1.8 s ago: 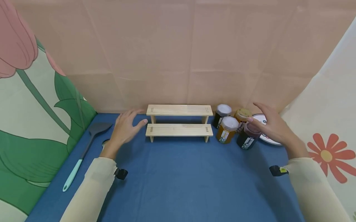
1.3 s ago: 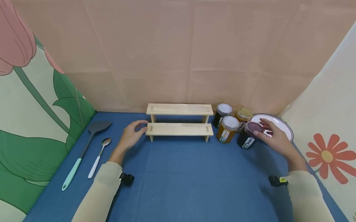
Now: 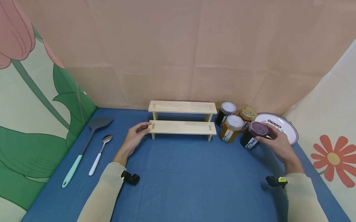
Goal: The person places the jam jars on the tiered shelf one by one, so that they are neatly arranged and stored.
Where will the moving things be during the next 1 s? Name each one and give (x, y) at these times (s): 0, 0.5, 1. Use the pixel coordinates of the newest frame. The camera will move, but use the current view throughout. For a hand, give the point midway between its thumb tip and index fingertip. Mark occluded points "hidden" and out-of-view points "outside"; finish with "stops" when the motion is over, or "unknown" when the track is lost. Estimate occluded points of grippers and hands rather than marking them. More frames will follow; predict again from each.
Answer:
dark jam jar with purple lid: (254, 136) (262, 134) (264, 116)
right hand: (256, 130) (265, 127) (269, 108)

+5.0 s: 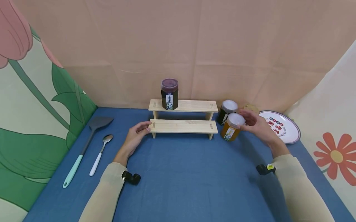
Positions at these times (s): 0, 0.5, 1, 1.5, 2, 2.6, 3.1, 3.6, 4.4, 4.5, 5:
orange jam jar with white lid: (233, 127) (233, 127) (233, 127) (233, 128) (234, 123) (230, 112) (225, 108) (220, 101) (205, 95) (204, 95) (199, 95)
right hand: (236, 118) (234, 120) (234, 121) (234, 121) (235, 115) (232, 104) (225, 98) (220, 92) (204, 86) (203, 86) (199, 86)

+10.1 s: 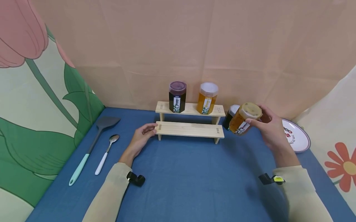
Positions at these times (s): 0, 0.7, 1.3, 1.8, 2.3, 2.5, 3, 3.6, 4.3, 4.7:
amber jam jar with yellowish lid: (245, 119) (210, 123) (194, 123) (184, 120) (180, 120) (180, 120) (179, 120) (176, 119) stops
right hand: (247, 111) (209, 116) (193, 116) (182, 112) (179, 112) (179, 112) (182, 116) (178, 115) (194, 115) (224, 110)

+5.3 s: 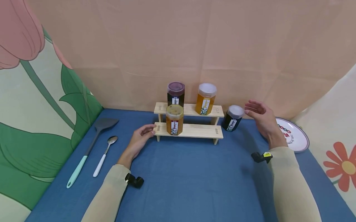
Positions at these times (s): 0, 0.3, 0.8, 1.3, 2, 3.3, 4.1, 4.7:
dark jam jar with white lid: (233, 118) (233, 118) (233, 118) (233, 119) (234, 122) (234, 119) (211, 123) (209, 123)
right hand: (244, 105) (242, 108) (235, 112) (234, 112) (235, 115) (235, 113) (211, 116) (209, 116)

